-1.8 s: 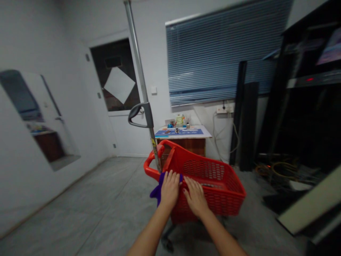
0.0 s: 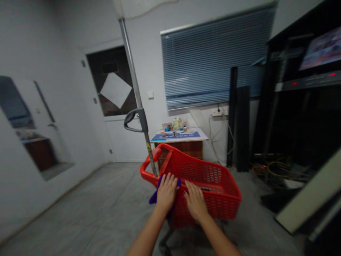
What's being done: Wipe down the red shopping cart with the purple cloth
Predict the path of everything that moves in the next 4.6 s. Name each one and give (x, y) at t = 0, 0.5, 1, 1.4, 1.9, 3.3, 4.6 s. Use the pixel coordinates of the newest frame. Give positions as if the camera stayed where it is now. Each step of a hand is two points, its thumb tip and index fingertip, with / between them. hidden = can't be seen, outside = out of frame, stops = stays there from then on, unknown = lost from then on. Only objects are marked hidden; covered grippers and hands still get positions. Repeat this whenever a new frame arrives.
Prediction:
purple cloth: (162, 191) (158, 188) (156, 193) (157, 193) (160, 195) (169, 205) (173, 206)
left hand: (176, 185)/(177, 178) (171, 184)/(173, 176) (166, 186)/(159, 177) (165, 185)/(158, 177) (169, 188)/(162, 181) (178, 198)/(173, 189) (181, 203)/(180, 191)
right hand: (186, 192)/(185, 182) (188, 192)/(186, 182) (183, 199)/(177, 184) (181, 200)/(173, 185) (185, 201)/(176, 185) (192, 200)/(184, 187) (198, 202)/(191, 189)

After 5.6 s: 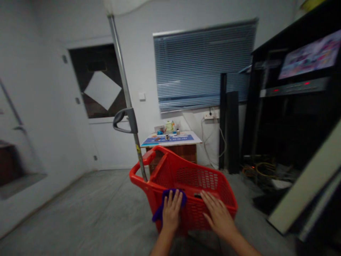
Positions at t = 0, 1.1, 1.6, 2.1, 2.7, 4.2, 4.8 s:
red shopping cart: (183, 193) (180, 187) (179, 186) (179, 187) (180, 190) (176, 187) (174, 186)
purple cloth: (167, 203) (167, 197) (171, 200) (173, 202) (174, 202) (179, 204) (180, 211)
left hand: (176, 204)/(181, 193) (177, 192)/(179, 183) (181, 187)/(182, 183) (183, 191)/(185, 186) (188, 193)/(188, 189) (190, 198)/(191, 193) (187, 199)/(188, 195)
right hand: (207, 211)/(201, 193) (197, 212)/(194, 193) (191, 208)/(190, 190) (200, 215)/(195, 193) (200, 217)/(197, 194) (197, 220)/(197, 200) (194, 222)/(194, 203)

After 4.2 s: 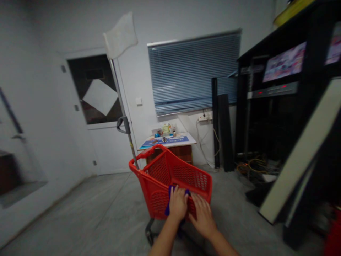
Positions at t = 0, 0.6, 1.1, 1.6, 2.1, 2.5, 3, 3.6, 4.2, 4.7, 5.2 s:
purple cloth: (175, 200) (175, 206) (175, 206) (177, 207) (177, 207) (176, 202) (176, 203) (175, 208) (175, 207) (175, 206) (176, 204)
left hand: (184, 193)/(186, 189) (181, 195)/(183, 191) (181, 194)/(183, 192) (183, 194)/(186, 193) (182, 196)/(184, 194) (183, 199)/(184, 194) (183, 200)/(185, 194) (180, 198)/(182, 192) (182, 199)/(184, 194) (185, 201)/(186, 196) (184, 201)/(185, 195)
right hand: (191, 213)/(191, 196) (188, 215)/(189, 199) (189, 217)/(189, 199) (192, 214)/(192, 198) (188, 218)/(189, 202) stops

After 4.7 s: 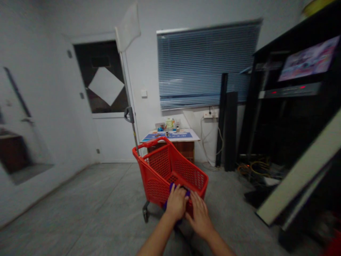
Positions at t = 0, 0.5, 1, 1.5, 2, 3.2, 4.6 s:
purple cloth: (175, 199) (176, 197) (170, 206) (161, 205) (158, 204) (162, 210) (153, 204)
left hand: (185, 195)/(187, 191) (184, 195)/(186, 189) (177, 196)/(180, 190) (170, 198)/(173, 192) (165, 196)/(169, 189) (169, 201)/(172, 195) (162, 202)/(164, 196)
right hand: (186, 212)/(189, 194) (185, 212)/(188, 195) (183, 216)/(185, 200) (184, 208)/(185, 198) (178, 215)/(180, 196) (177, 211)/(180, 193) (171, 210)/(173, 196)

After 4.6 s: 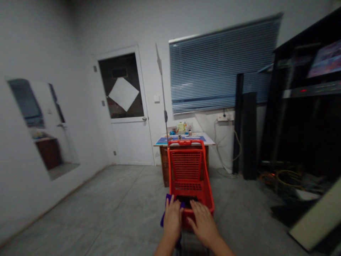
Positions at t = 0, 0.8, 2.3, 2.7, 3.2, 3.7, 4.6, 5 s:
purple cloth: (169, 209) (175, 210) (174, 212) (172, 211) (175, 217) (164, 220) (173, 222) (175, 221)
left hand: (178, 208)/(180, 201) (184, 207)/(186, 200) (183, 206)/(185, 200) (181, 206)/(182, 200) (180, 208)/(182, 200) (172, 204)/(174, 200) (179, 205)/(180, 200) (178, 206)/(180, 200)
right hand: (188, 217)/(190, 202) (189, 214)/(191, 200) (191, 216)/(193, 200) (192, 217)/(193, 200) (194, 218)/(194, 201) (187, 223)/(188, 206) (188, 225)/(188, 206) (188, 225)/(189, 206)

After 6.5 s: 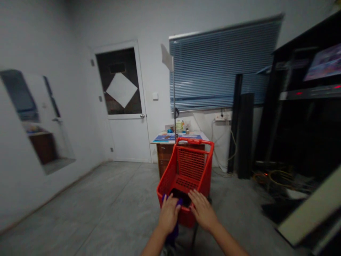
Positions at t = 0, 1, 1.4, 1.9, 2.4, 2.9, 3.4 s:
red shopping cart: (187, 181) (196, 182) (199, 181) (202, 182) (205, 184) (208, 187) (207, 184)
right hand: (189, 206)/(187, 194) (179, 211)/(182, 196) unknown

